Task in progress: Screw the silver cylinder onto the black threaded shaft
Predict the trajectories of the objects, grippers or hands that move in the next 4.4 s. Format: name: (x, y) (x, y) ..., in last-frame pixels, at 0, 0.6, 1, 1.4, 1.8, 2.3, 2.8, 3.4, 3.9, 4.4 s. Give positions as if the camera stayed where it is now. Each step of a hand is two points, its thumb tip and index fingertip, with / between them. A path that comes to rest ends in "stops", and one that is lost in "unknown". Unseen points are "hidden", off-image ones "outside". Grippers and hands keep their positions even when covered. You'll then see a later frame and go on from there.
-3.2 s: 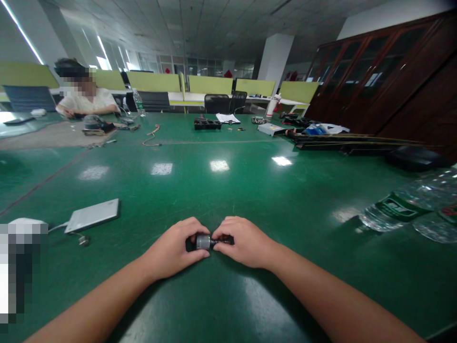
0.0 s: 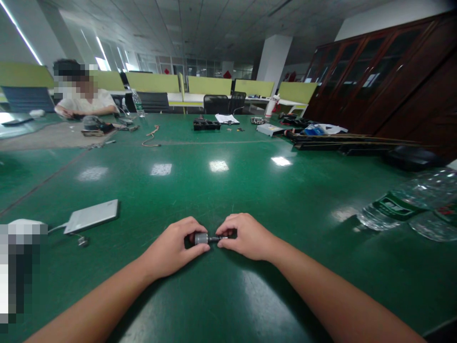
black threaded piece: (228, 235) (223, 239) (223, 239) (224, 238) (228, 238) (231, 236) (235, 236) (238, 233) (223, 238) (221, 239)
right hand: (220, 245)/(216, 239) (214, 245)/(210, 240) (214, 245)/(210, 242) (216, 245)/(212, 243) (220, 245)/(216, 243) (225, 244)/(222, 241) (230, 244)/(226, 241) (234, 242)/(230, 240) (211, 246)/(207, 240) (211, 246)/(208, 241)

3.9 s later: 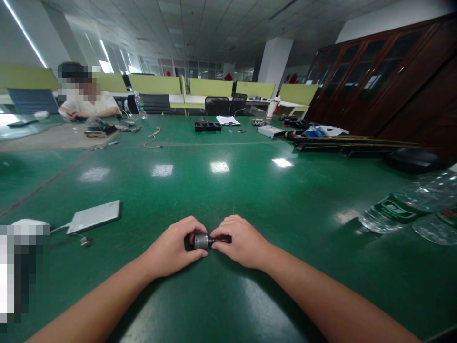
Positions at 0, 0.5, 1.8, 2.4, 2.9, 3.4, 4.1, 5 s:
black threaded piece: (223, 239) (222, 241) (229, 239) (238, 234) (224, 240) (222, 241) (225, 242) (234, 239)
left hand: (204, 251)/(206, 239) (207, 248)/(207, 241) (207, 247)/(206, 242) (206, 248)/(205, 243) (205, 249)/(206, 241) (209, 250)/(215, 244) stops
right hand: (211, 247)/(208, 242) (212, 247)/(208, 243) (223, 246)/(221, 243) (233, 244)/(230, 240) (214, 248)/(211, 244) (213, 248)/(209, 244) (217, 249)/(212, 245) (227, 248)/(224, 246)

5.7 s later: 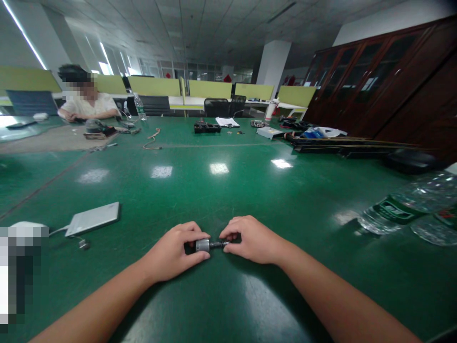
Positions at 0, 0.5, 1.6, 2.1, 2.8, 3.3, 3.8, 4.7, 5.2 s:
black threaded piece: (233, 239) (224, 243) (224, 242) (229, 241) (243, 234) (227, 242) (222, 244) (227, 244) (228, 242)
right hand: (226, 249)/(220, 243) (216, 250)/(211, 245) (216, 250)/(212, 245) (220, 249)/(216, 246) (239, 242)/(234, 240) (218, 252)/(215, 246) (214, 252)/(211, 247) (220, 251)/(216, 247) (221, 251)/(218, 247)

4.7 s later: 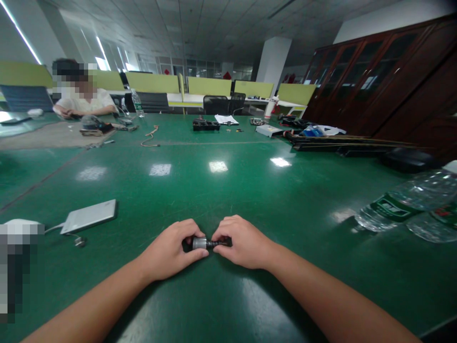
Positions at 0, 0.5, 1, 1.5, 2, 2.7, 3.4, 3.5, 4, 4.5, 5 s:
black threaded piece: (224, 242) (225, 240) (235, 237) (234, 237) (221, 241) (222, 241) (224, 241) (226, 240) (232, 237) (237, 235) (220, 242)
right hand: (216, 249)/(212, 245) (218, 249)/(215, 246) (230, 245)/(226, 242) (227, 247)/(223, 243) (213, 248)/(208, 243) (213, 248)/(209, 246) (216, 248)/(214, 245) (217, 248)/(214, 244) (226, 246)/(222, 243) (232, 244)/(228, 241) (210, 250)/(207, 246)

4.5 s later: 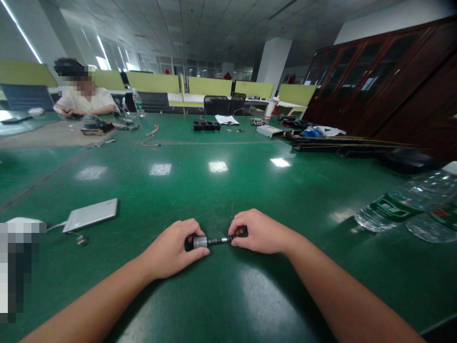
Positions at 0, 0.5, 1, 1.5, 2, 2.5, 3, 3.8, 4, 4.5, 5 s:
black threaded piece: (239, 233) (222, 240) (222, 242) (223, 240) (226, 241) (229, 239) (237, 237) (221, 239) stops
right hand: (234, 242)/(230, 239) (213, 248)/(209, 244) (214, 249)/(210, 245) (216, 248)/(212, 245) (218, 248)/(215, 245) (223, 247)/(219, 245) (232, 244)/(229, 242) (212, 247)/(208, 243) (215, 246)/(210, 242) stops

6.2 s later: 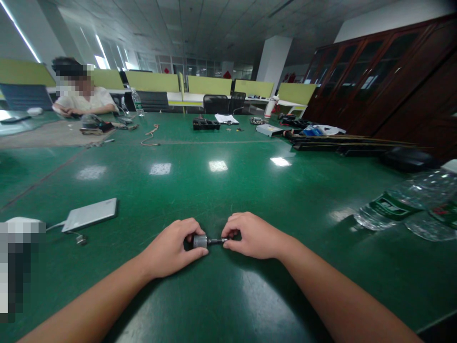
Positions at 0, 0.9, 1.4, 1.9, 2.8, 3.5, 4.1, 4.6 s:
black threaded piece: (233, 236) (224, 239) (221, 239) (222, 239) (224, 240) (230, 238) (238, 235) (224, 238)
right hand: (226, 245)/(224, 242) (213, 248)/(207, 242) (213, 246)/(209, 242) (214, 247)/(210, 243) (218, 247)/(213, 244) (225, 247)/(220, 244) (237, 243)/(232, 240) (216, 245)/(211, 241)

